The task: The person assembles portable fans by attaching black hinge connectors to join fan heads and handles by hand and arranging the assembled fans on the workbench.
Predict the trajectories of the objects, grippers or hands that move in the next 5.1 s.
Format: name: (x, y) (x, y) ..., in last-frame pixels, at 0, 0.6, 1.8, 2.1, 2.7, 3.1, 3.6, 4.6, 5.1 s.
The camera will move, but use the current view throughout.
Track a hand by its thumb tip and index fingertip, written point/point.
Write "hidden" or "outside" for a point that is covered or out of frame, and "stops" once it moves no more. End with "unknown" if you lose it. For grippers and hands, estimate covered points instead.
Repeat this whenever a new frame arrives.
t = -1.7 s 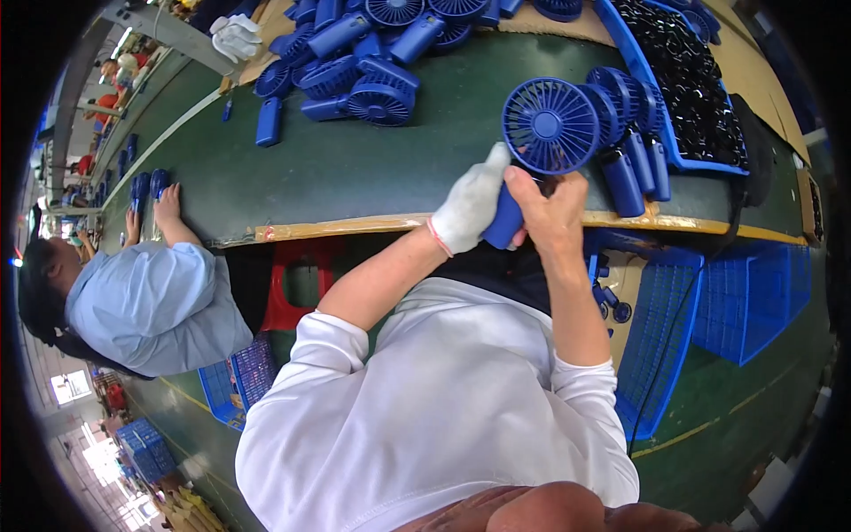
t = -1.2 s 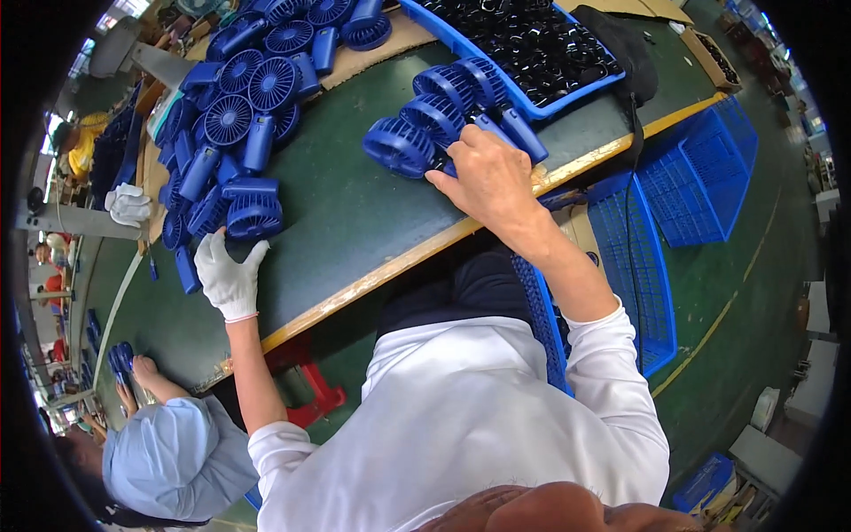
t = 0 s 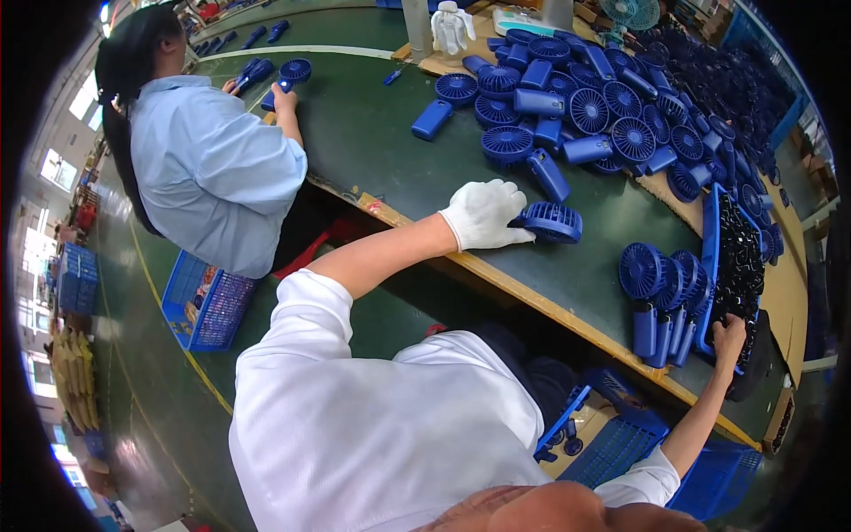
blue portable fan 1: (644, 291) (644, 291) (644, 291) (644, 291) (644, 291) (648, 282) (622, 311) hidden hidden
blue portable fan 2: (539, 221) (541, 222) (596, 244) (600, 251) (601, 268) (627, 296) (590, 334) hidden hidden
blue portable fan 3: (668, 299) (668, 299) (668, 299) (668, 299) (668, 299) (670, 294) (649, 332) hidden hidden
blue portable fan 5: (521, 156) (521, 156) (521, 156) (521, 156) (521, 156) (521, 156) (506, 184) (509, 182) (576, 234)
black hinge connector 1: hidden hidden (575, 270) (572, 274) (588, 295) (633, 325) hidden hidden hidden
left hand: (525, 237)/(506, 211) (527, 239)/(504, 216) (593, 283)/(578, 276) (592, 277)/(580, 281) (582, 258)/(592, 265) (553, 192)/(551, 169) (520, 198)/(518, 192) (501, 217)/(481, 189) (562, 260)/(536, 242)
right hand: (720, 323)/(727, 319) (739, 321)/(744, 318) (593, 281)/(580, 283) (608, 282)/(576, 278) (582, 287)/(599, 269) (616, 320)/(637, 320) (586, 366)/(599, 364) (597, 411)/(595, 412) (738, 271)/(739, 280)

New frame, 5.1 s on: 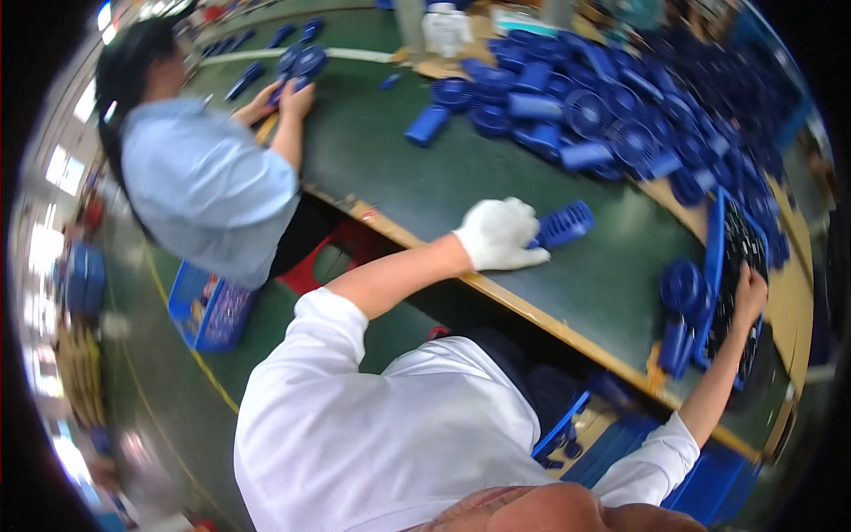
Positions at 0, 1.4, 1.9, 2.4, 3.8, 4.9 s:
blue portable fan 5: (555, 227) (611, 252) (616, 262) (648, 277) (658, 289) (658, 289)
blue portable fan 6: hidden hidden hidden hidden (584, 278) (595, 247)
black hinge connector 2: hidden (589, 277) (603, 282) hidden (657, 303) (657, 303)
left hand: (539, 256)/(512, 238) (600, 293)/(584, 279) (603, 275)/(591, 291) (608, 217)/(604, 203) (561, 289)/(551, 259) (586, 284)/(572, 277)
right hand: (739, 262)/(741, 272) (586, 291)/(593, 284) (617, 283)/(594, 270) (623, 291)/(642, 290) (737, 296)/(744, 287) (582, 283)/(575, 284)

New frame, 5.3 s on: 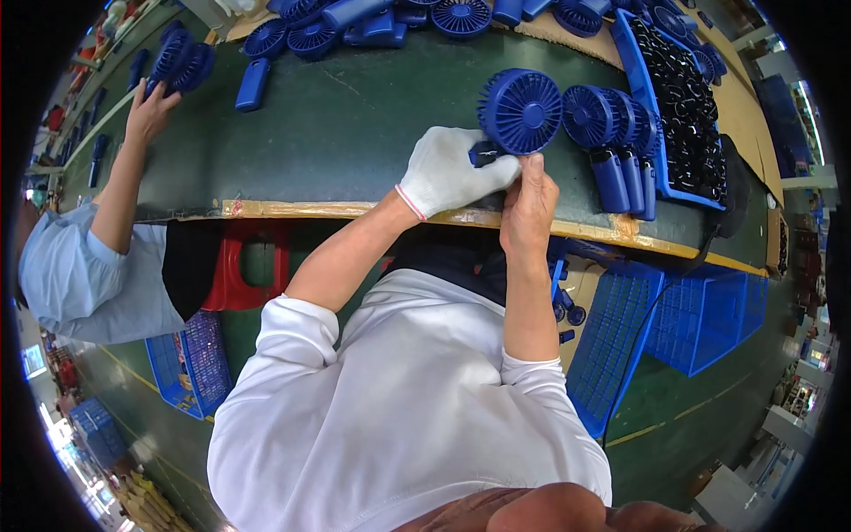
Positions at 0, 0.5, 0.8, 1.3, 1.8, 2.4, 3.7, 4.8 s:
blue portable fan 4: (624, 140) (624, 140) (624, 140) (624, 140) (620, 169) hidden hidden hidden
blue portable fan 5: (596, 138) (596, 138) (596, 138) (596, 138) (592, 180) hidden hidden hidden
blue portable fan 6: (515, 121) (523, 144) (534, 137) (581, 147) (570, 205) hidden hidden hidden
blue portable fan 7: hidden (310, 79) (310, 79) (310, 79) (305, 84) (462, 110) (589, 194) (526, 67)
black hinge connector 3: (488, 153) (518, 148) (529, 169) (600, 175) (583, 236) hidden hidden hidden
left hand: (509, 165)/(491, 154) (496, 117)/(524, 167) (495, 125)/(520, 170) (394, 115)/(384, 102) (284, 93)/(288, 59) (455, 121)/(429, 104) (567, 211)/(551, 179) (542, 109)/(536, 110)
right hand: (537, 154)/(503, 152) (546, 136)/(510, 164) (516, 153)/(521, 136) (583, 177)/(605, 169) (577, 244)/(594, 231) (528, 363)/(534, 366) (684, 110)/(688, 100) (671, 143)/(674, 136)

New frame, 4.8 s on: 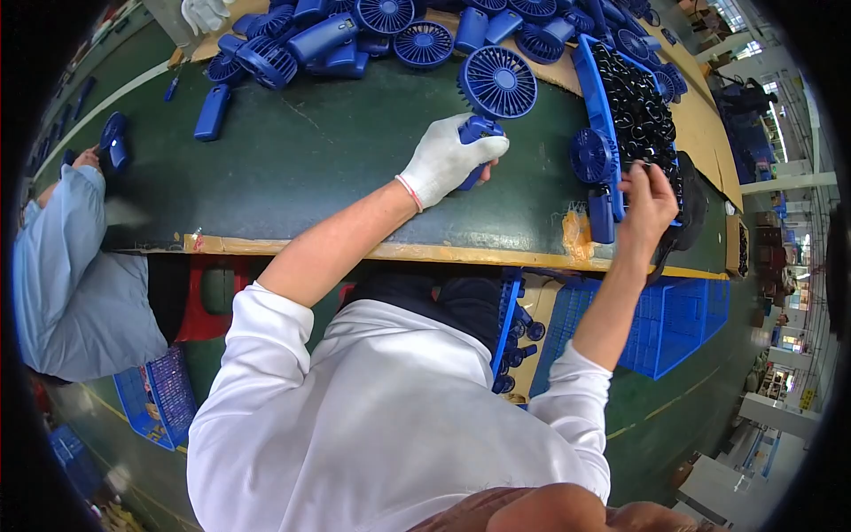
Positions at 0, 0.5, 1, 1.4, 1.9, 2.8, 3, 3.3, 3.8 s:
blue portable fan 7: (491, 102) (518, 132) (512, 139) (528, 144) (577, 161) (579, 175) stops
blue portable fan 8: hidden hidden hidden hidden hidden (451, 178) (448, 182) (438, 125) (464, 120)
black hinge connector 4: (642, 165) (499, 162) (513, 164) (523, 166) (547, 176) (581, 193) stops
black hinge connector 5: hidden hidden hidden hidden hidden hidden hidden (607, 169) (469, 159)
left hand: (504, 143)/(498, 143) (518, 172)/(491, 174) (507, 142)/(502, 176) (501, 140)/(513, 164) (363, 40)/(334, 19) (431, 201)/(408, 169) (430, 203)/(403, 176) (431, 144)/(413, 158) (462, 153)/(458, 167)
right hand: (628, 168)/(631, 160) (511, 167)/(500, 173) (543, 152)/(505, 160) (500, 153)/(508, 148) (561, 186)/(580, 189) (634, 137)/(635, 125) (645, 145)/(662, 136) (600, 171)/(606, 158) (463, 172)/(466, 159)

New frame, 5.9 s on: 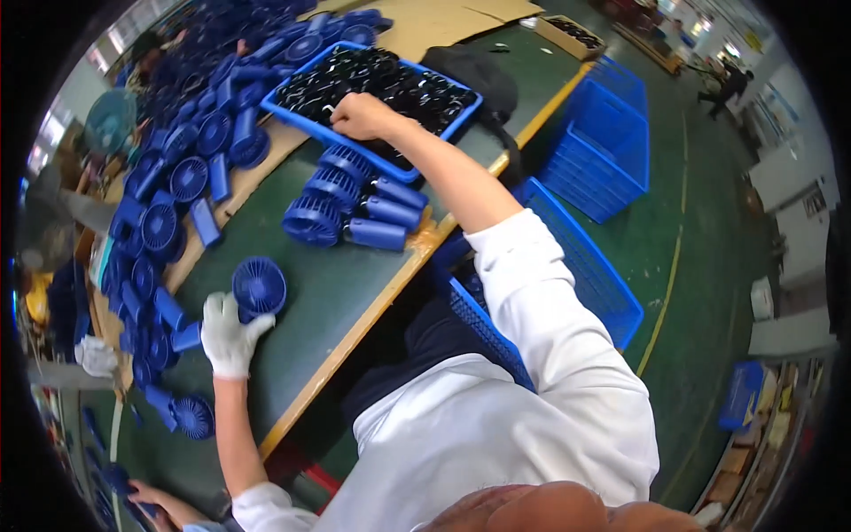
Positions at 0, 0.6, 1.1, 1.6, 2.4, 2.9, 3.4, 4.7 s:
blue portable fan 9: (254, 293) (279, 317) (233, 309) (259, 295) (287, 297) (314, 252) (327, 257) (327, 257)
blue portable fan 10: hidden hidden hidden (221, 354) (221, 354) (238, 338) (261, 340) (264, 324)
black hinge connector 6: hidden hidden (342, 203) (280, 332) (303, 315) hidden hidden (340, 262)
left hand: (270, 313)/(235, 297) (278, 339)/(255, 328) (246, 320)/(255, 329) (302, 318)/(299, 317) (267, 312)/(310, 306) (221, 354)/(212, 340) (283, 350)/(252, 359) (298, 339)/(299, 328)
right hand: (337, 126)/(336, 125) (351, 94)/(348, 96) (338, 212)/(339, 189) (290, 319)/(296, 322) (288, 317)/(289, 307) (337, 267)/(348, 246) (390, 127)/(395, 120) (279, 312)/(291, 282)

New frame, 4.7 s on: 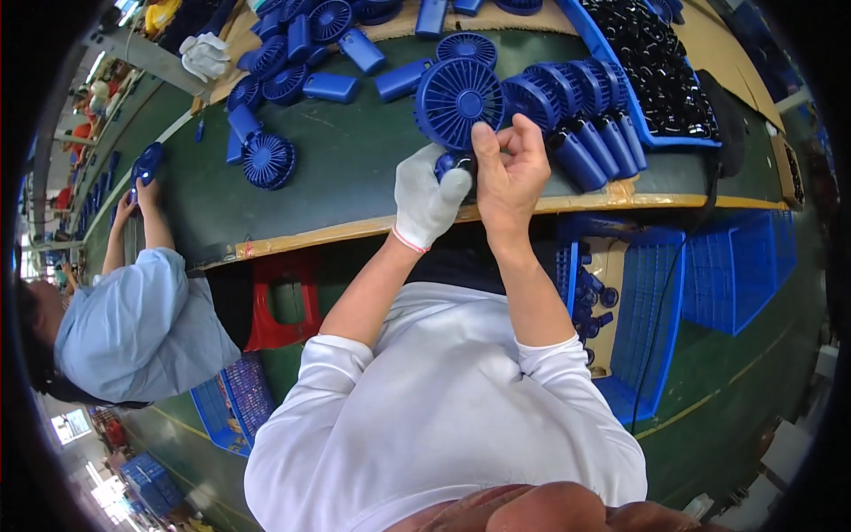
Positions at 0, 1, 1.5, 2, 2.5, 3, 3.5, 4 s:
blue portable fan 8: (573, 113) (573, 113) (573, 113) (562, 99) (634, 261) hidden hidden hidden
blue portable fan 9: (548, 122) (548, 122) (548, 122) (530, 111) (602, 273) hidden hidden hidden
blue portable fan 10: (457, 120) (483, 132) (471, 132) (517, 147) (575, 303) hidden hidden hidden
blue portable fan 11: (443, 63) (443, 63) (443, 63) (443, 63) (445, 63) (479, 113) (514, 156) (521, 163)
black hinge connector 7: (461, 162) (474, 152) (482, 173) (538, 171) hidden hidden hidden hidden
left hand: (470, 161)/(464, 156) (440, 129)/(481, 169) (453, 152)/(467, 134) (423, 89)/(410, 77) (448, 62)/(414, 67) (463, 139)/(444, 115) (501, 181)/(475, 158) (504, 185)/(478, 164)
right hand: (475, 125)/(495, 115) (507, 123)/(470, 164) (464, 173)/(474, 140) (527, 177)/(550, 162) (577, 301)/(589, 294) (564, 339)/(571, 347) (650, 112)/(656, 115) (649, 65)/(650, 63)

